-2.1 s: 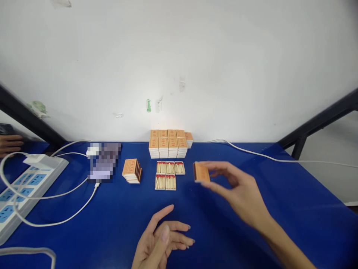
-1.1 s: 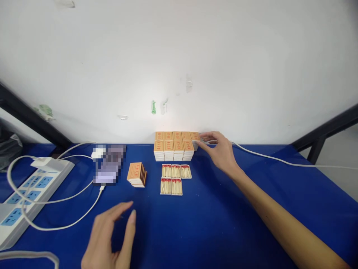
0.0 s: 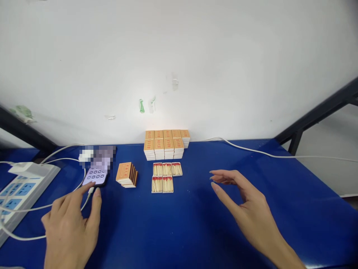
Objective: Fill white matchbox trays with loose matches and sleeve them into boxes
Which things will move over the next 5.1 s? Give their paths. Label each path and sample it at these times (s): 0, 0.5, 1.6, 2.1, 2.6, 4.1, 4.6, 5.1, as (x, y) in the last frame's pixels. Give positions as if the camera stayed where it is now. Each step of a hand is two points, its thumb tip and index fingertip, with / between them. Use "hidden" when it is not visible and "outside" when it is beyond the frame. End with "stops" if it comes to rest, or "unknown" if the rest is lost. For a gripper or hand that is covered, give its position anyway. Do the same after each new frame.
orange matchbox sleeve: (124, 171) (124, 171) (124, 171) (124, 171) (124, 171) (128, 174) (165, 221) (164, 218)
white tray of matches: (177, 170) (177, 170) (177, 170) (177, 170) (177, 170) (188, 184) (193, 188) (191, 194)
left hand: (97, 192)/(93, 185) (97, 194)/(97, 186) (124, 179)/(113, 171) (97, 181)/(97, 173) (99, 167)/(101, 167) (127, 186)/(118, 176) (157, 233)/(158, 216) (164, 225)/(164, 209)
right hand: (216, 185)/(214, 175) (212, 191)/(209, 181) (190, 188)/(185, 183) (192, 190)/(187, 184) (191, 189)/(186, 183) (200, 186)/(194, 191) (198, 195)/(199, 183) (193, 199)/(191, 190)

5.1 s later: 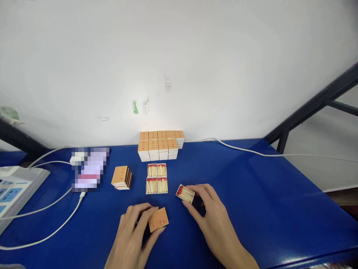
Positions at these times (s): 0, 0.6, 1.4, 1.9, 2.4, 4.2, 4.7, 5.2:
orange matchbox sleeve: (158, 220) (158, 224) (158, 228) (161, 235) (166, 236) (188, 162) (179, 154) (181, 153)
white tray of matches: (185, 194) (176, 223) (177, 225) (178, 237) (171, 260) hidden hidden hidden
left hand: (158, 226)/(158, 210) (158, 231)/(160, 212) (160, 235)/(160, 217) (165, 245)/(166, 223) (157, 220)/(166, 216) unknown
right hand: (187, 199)/(185, 190) (181, 229)/(172, 215) (196, 239)/(173, 222) (183, 253)/(171, 227) outside/(166, 233) (191, 165)/(189, 158) (182, 157)/(182, 148) (183, 160)/(184, 146)

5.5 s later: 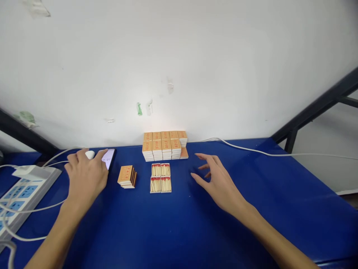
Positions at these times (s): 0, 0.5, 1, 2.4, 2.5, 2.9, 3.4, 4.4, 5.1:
orange matchbox sleeve: (125, 174) (125, 174) (125, 174) (151, 211) (161, 220) (160, 222) (162, 221) (172, 226) (177, 229)
white tray of matches: (166, 185) (166, 185) (166, 185) (183, 199) (183, 198) (183, 199) (180, 220) (176, 249) hidden
left hand: (103, 158)/(105, 150) (90, 162)/(93, 160) (101, 167)/(98, 161) (152, 223)/(152, 200) (160, 231)/(165, 209) (163, 231)/(165, 204) (167, 226)/(167, 205) (164, 215)/(171, 209) (168, 217)/(174, 204)
right hand: (194, 172)/(195, 155) (207, 187)/(207, 169) (201, 198)/(197, 181) (196, 204)/(190, 204) (190, 205)/(189, 199) (183, 205)/(188, 197) (185, 226)/(178, 212) (168, 260)/(174, 223) (177, 247)/(178, 213)

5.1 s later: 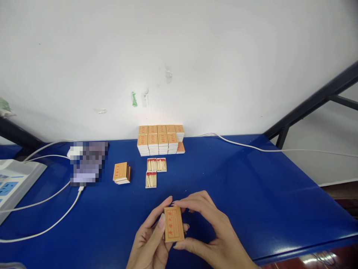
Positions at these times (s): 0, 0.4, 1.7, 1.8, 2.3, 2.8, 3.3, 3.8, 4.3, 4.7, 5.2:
orange matchbox sleeve: (174, 224) (172, 220) (181, 147) stops
orange matchbox sleeve: (120, 171) (120, 171) (120, 171) (120, 171) (120, 172) (142, 196) (156, 219) (152, 212) (154, 219) (159, 225) (160, 228)
white tray of matches: (162, 164) (162, 164) (162, 164) (162, 164) (162, 164) (165, 173) (175, 179) (175, 198) (174, 216) (177, 222) (170, 244)
left hand: (164, 212)/(170, 199) (166, 213)/(166, 197) (115, 208)/(111, 198) (116, 202)/(109, 193) (128, 174)/(112, 175) (141, 207)/(133, 195) (152, 229)/(152, 209) (151, 220)/(152, 202) (154, 226)/(156, 208) (162, 232)/(160, 214) (149, 217)/(157, 205)
right hand: (174, 243)/(175, 208) (179, 232)/(174, 209) (182, 151)/(185, 144) (182, 151)/(185, 144) (172, 174)/(166, 171) (178, 174)/(173, 178) (178, 186)/(178, 172) (179, 203)/(173, 192) (179, 225)/(169, 209) (176, 235)/(168, 212) (156, 267)/(160, 218)

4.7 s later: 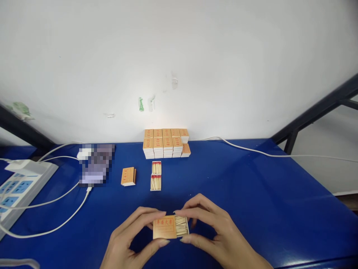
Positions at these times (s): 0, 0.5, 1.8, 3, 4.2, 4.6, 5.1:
orange matchbox sleeve: (164, 228) (166, 230) (170, 232) (185, 148) stops
white tray of matches: (182, 226) (175, 247) hidden hidden hidden hidden hidden
left hand: (167, 235)/(165, 216) (155, 219)/(162, 208) (160, 213)/(170, 206) unknown
right hand: (181, 238)/(173, 215) outside/(165, 220) (170, 253)/(167, 217) (190, 153)/(189, 143) (191, 160)/(193, 149) (169, 195)/(156, 181) (152, 191)/(162, 165)

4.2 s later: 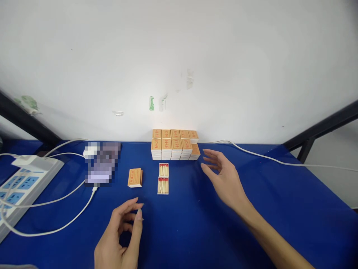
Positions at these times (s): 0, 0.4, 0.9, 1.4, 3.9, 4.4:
orange matchbox sleeve: (135, 176) (135, 176) (136, 176) (135, 177) (170, 238) (180, 227)
white tray of matches: (163, 186) (163, 186) (163, 186) (165, 184) (191, 250) hidden
left hand: (144, 207)/(135, 199) (147, 189)/(141, 169) (146, 170)/(133, 160) (145, 171)/(134, 164) (180, 253)/(171, 214) (170, 218)/(178, 201)
right hand: (201, 163)/(203, 152) (178, 200)/(165, 185) (160, 194)/(171, 167) (165, 190)/(169, 167) outside/(189, 237) (186, 240)/(195, 218)

